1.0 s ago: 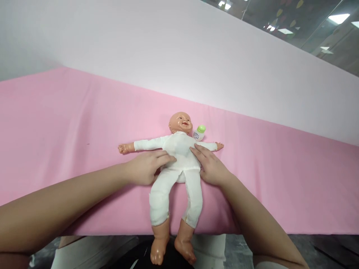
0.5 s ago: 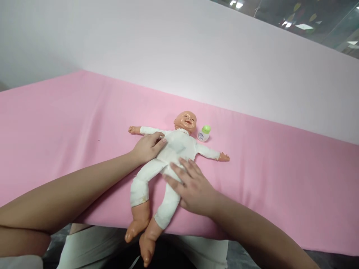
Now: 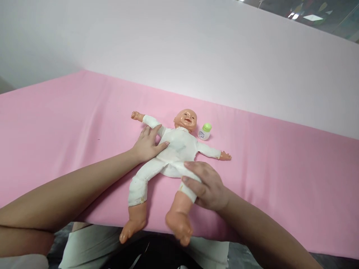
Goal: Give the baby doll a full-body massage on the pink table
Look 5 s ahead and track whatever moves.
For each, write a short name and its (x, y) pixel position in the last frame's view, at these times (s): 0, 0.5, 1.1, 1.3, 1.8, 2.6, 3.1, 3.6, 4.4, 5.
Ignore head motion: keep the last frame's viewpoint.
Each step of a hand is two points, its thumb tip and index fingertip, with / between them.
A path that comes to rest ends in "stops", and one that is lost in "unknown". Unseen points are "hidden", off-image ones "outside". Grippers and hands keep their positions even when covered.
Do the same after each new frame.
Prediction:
left hand: (168, 142)/(161, 126) (166, 144)/(170, 136) (167, 145)/(172, 136) (160, 136)/(157, 121) (161, 136)/(151, 109) (158, 128)/(159, 120) (147, 116)/(151, 119) (172, 140)/(179, 132) (153, 120)/(152, 120) (171, 138)/(178, 129)
right hand: (187, 186)/(180, 181) (191, 167)/(185, 158) (177, 199)/(178, 170) (172, 255)/(169, 210) (169, 237)/(161, 210) (172, 222)/(172, 186) (166, 268)/(165, 219) (180, 173)/(184, 152) (165, 265)/(166, 217) (179, 176)/(180, 157)

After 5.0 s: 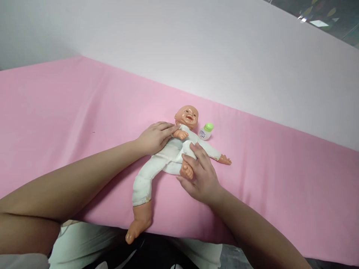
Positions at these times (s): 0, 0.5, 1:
left hand: (172, 136)/(180, 128) (158, 120)/(157, 116) (156, 116)/(154, 113)
right hand: (179, 177)/(182, 158) (165, 218)/(171, 190) (161, 255)/(168, 214)

